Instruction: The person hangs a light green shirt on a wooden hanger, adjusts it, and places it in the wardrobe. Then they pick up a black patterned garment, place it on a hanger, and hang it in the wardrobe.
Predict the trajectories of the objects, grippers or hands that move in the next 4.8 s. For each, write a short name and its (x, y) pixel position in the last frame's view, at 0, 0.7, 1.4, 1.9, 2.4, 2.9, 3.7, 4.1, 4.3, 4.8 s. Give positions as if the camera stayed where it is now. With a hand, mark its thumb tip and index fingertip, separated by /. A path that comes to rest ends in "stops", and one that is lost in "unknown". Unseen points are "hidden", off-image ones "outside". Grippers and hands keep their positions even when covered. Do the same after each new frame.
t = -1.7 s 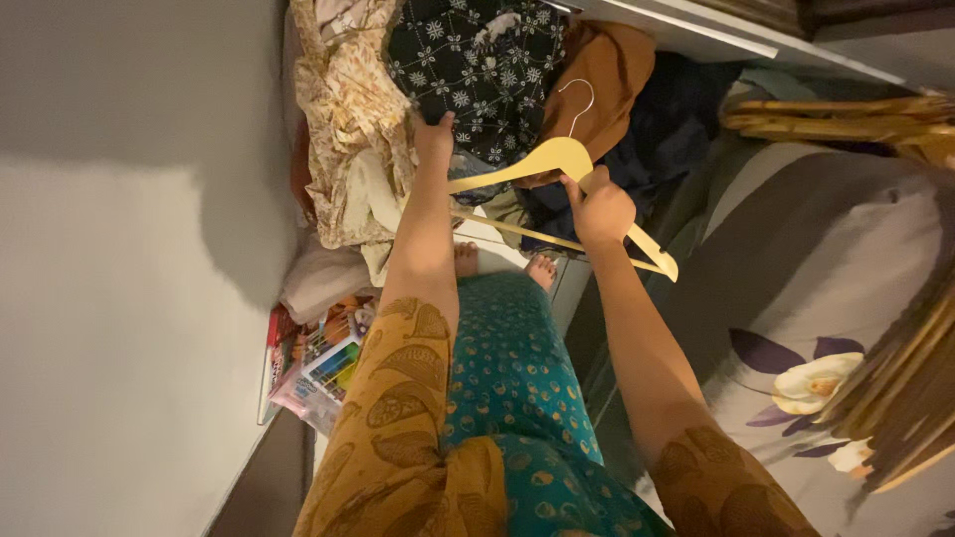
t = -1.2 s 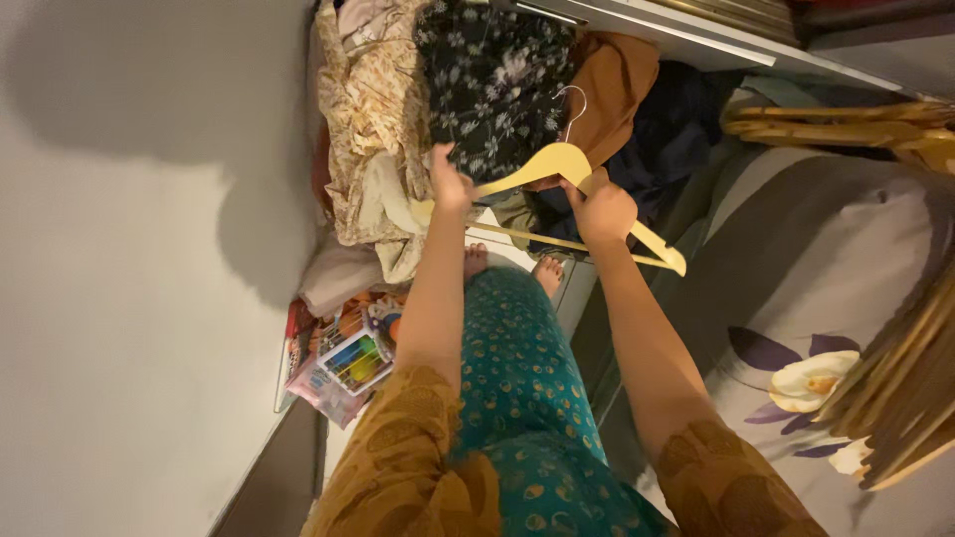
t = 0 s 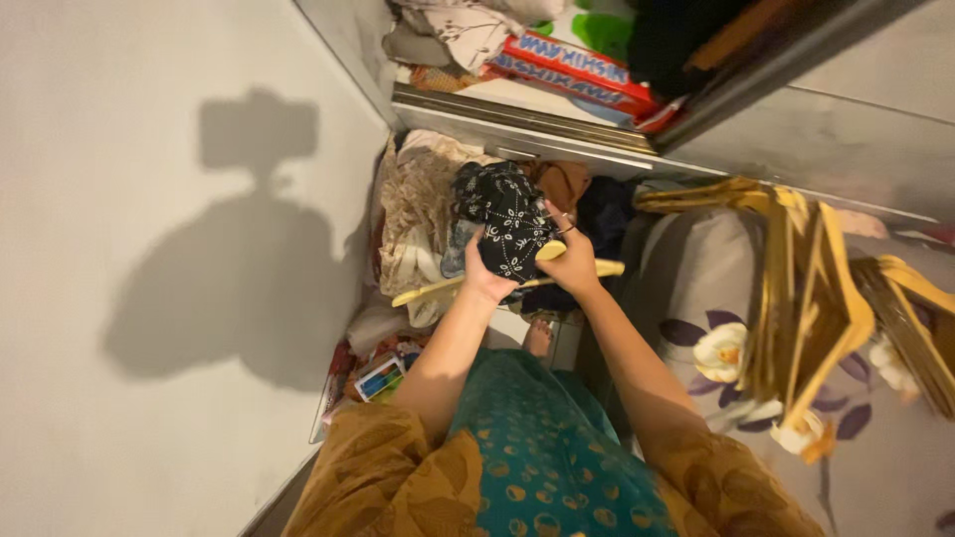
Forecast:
black floral patterned garment: (507, 221) (543, 244) (543, 224) (519, 246) (516, 154) (541, 173) (579, 201) (554, 204) (542, 180) (563, 168)
light wooden hanger: (537, 268) (581, 268) (635, 248) (605, 268) (658, 252) (625, 218) (638, 271) (620, 259) (646, 246) (638, 231)
left hand: (487, 223)/(515, 214) (507, 221)/(536, 218) (502, 174)/(533, 192) (499, 176)/(528, 171) (482, 127)/(487, 105) (515, 161)/(521, 148) (480, 168)/(505, 172) (512, 145)/(535, 149) (527, 154)/(538, 162) (522, 163)/(519, 169)
right hand: (535, 259)/(546, 200) (584, 249)/(589, 234) (603, 246)/(607, 230) (570, 268)/(572, 242) (673, 236)/(681, 164) (643, 202)/(649, 155) (637, 218)/(638, 189) (623, 240)/(609, 178) (646, 225)/(649, 152) (629, 211)/(649, 135)

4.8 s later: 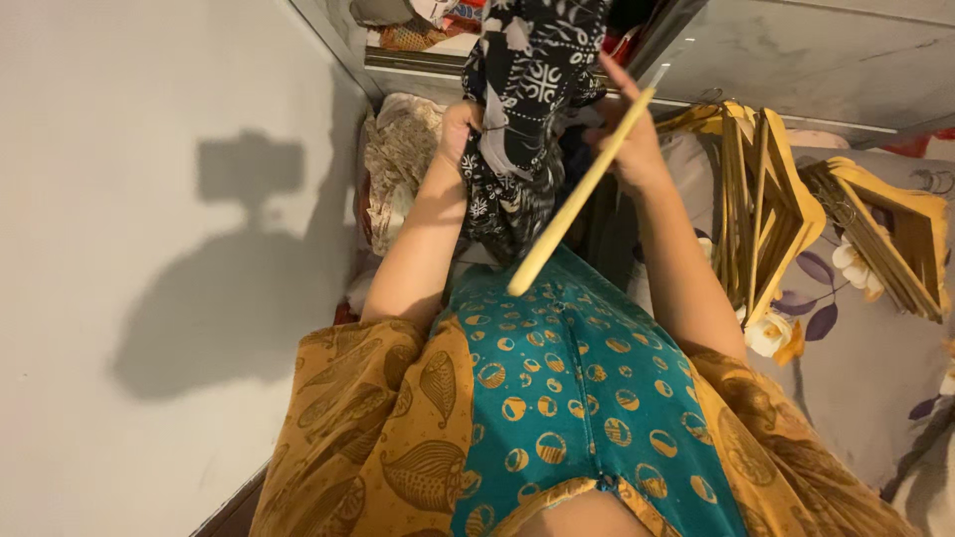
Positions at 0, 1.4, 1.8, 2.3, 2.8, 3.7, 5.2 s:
black floral patterned garment: (525, 119) (583, 131) (561, 177) (536, 190) (538, 188) (527, 210) (547, 155)
light wooden hanger: (600, 167) (667, 42) (550, 113) (594, 155) (579, 94) (518, 189) (627, 28)
left hand: (484, 118)/(482, 124) (503, 148)/(496, 98) (550, 144)/(544, 70) (567, 138)/(564, 97) (538, 144)/(533, 120) (509, 143)/(511, 152) (478, 71)/(471, 49)
right hand: (589, 146)/(602, 69) (716, 35)/(737, 10) (570, 86)/(572, 66) (597, 113)/(596, 100) (595, 110)/(605, 66) (526, 200)/(541, 147) (658, 10)/outside

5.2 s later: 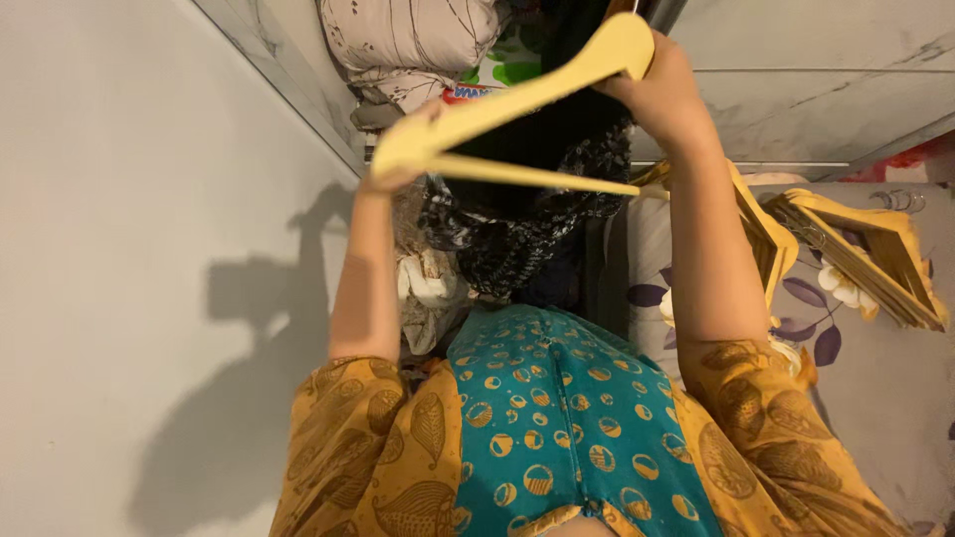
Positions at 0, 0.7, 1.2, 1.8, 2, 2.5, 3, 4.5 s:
black floral patterned garment: (522, 209) (523, 214) (524, 214) (519, 216) (517, 216) (521, 216) (519, 213) (524, 162)
light wooden hanger: (575, 97) (593, 104) (559, 119) (533, 128) (535, 132) (531, 125) (531, 122) (580, 60)
left hand: (454, 142)/(446, 126) (502, 168)/(501, 132) (509, 117)/(519, 88) (485, 140)/(494, 126) (484, 146)/(490, 136) (481, 149)/(485, 139) (482, 146)/(482, 140) (458, 65)/(480, 40)
right hand: (597, 81)/(609, 51) (590, 98)/(620, 65) (565, 130)/(597, 97) (551, 133)/(599, 126) (565, 135)/(593, 125) (555, 126)/(587, 122) (556, 125)/(587, 118) (667, 30)/(676, 30)

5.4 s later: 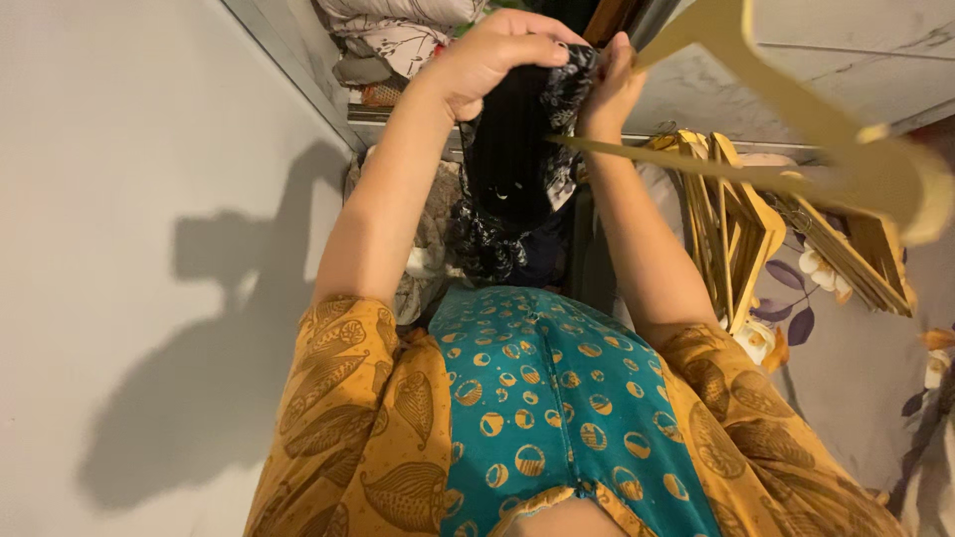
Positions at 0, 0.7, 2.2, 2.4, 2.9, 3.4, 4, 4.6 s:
black floral patterned garment: (519, 164) (534, 186) (537, 190) (545, 179) (550, 168) (558, 172) (563, 162) (560, 173)
light wooden hanger: (746, 97) (590, 94) (585, 101) (597, 94) (611, 62) (617, 42) (639, 50) (640, 67)
left hand: (557, 56)/(579, 45) (514, 168)/(550, 84) (467, 155)/(481, 83) (456, 105)/(451, 73) (394, 60)/(392, 45) (386, 58)/(376, 32) (468, 99)/(461, 61) (475, 88)/(447, 58)
right hand: (629, 34)/(613, 63) (647, 40)/(654, 44) (605, 105)/(619, 94) (617, 91)/(645, 80) (629, 80)/(680, 70) (653, 53)/(691, 48) (647, 62)/(687, 59) (650, 75)/(680, 69)

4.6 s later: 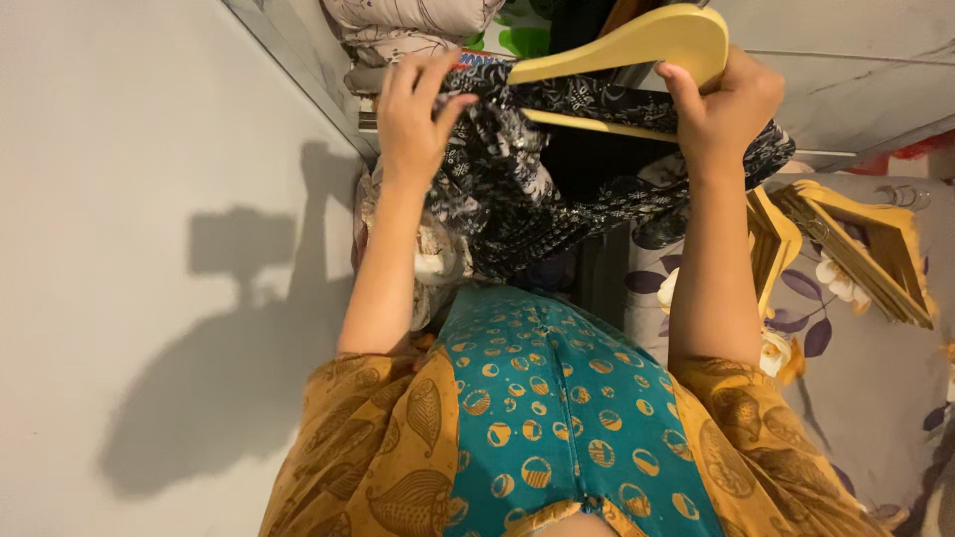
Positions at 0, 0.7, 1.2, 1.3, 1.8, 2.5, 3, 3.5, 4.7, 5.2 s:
black floral patterned garment: (567, 172) (553, 189) (530, 172) (530, 172) (538, 179) (546, 181) (529, 192) (546, 188) (552, 157) (554, 147)
light wooden hanger: (649, 60) (581, 90) (560, 53) (560, 50) (556, 79) (569, 202) (587, 160) (578, 73) (598, 37) (629, 34)
left hand: (478, 87)/(449, 57) (531, 116)/(511, 94) (503, 88)/(484, 66) (510, 87)/(492, 65) (510, 108)/(486, 75) (461, 143)/(464, 140) (457, 124)/(463, 124) (501, 130)/(470, 108) (552, 199)/(467, 159) (526, 189)/(521, 198)
right hand: (659, 68)/(691, 61) (596, 95)/(645, 80) (660, 109)/(679, 94) (622, 119)/(638, 104) (618, 121)/(661, 98) (655, 148)/(662, 146) (661, 127)/(677, 120) (628, 114)/(664, 116) (647, 85)/(664, 112) (675, 60)/(684, 95)

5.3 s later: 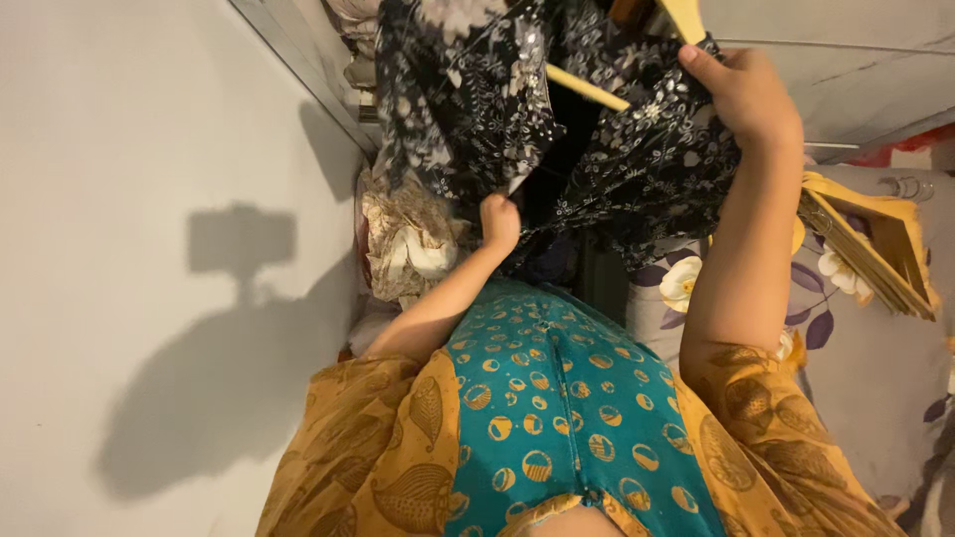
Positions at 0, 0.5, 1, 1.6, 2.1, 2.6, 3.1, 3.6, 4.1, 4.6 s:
black floral patterned garment: (555, 137) (562, 140) (557, 153) (525, 235) (533, 203) (530, 196) (526, 204) (507, 181) (512, 188) (512, 197)
light wooden hanger: (649, 30) (650, 26) (623, 18) (594, 91) (576, 137) (577, 125) (559, 142) (608, 84) (586, 120) (569, 148)
left hand: (510, 196)/(508, 203) (520, 233)/(493, 219) (473, 189)/(450, 138) (544, 138)/(549, 116) (499, 138)/(487, 113) (517, 143)/(521, 88) (505, 129)/(515, 92) (420, 152)/(423, 131) (460, 134)/(479, 68) (474, 131)/(490, 66)
right hand: (684, 54)/(695, 91) (691, 40)/(696, 68) (656, 75)/(665, 104) (553, 179)/(558, 189) (599, 163)/(594, 177) (600, 161)/(590, 172) (585, 178)/(573, 187) (611, 143)/(605, 151) (593, 159)/(586, 180) (576, 167)/(569, 186)

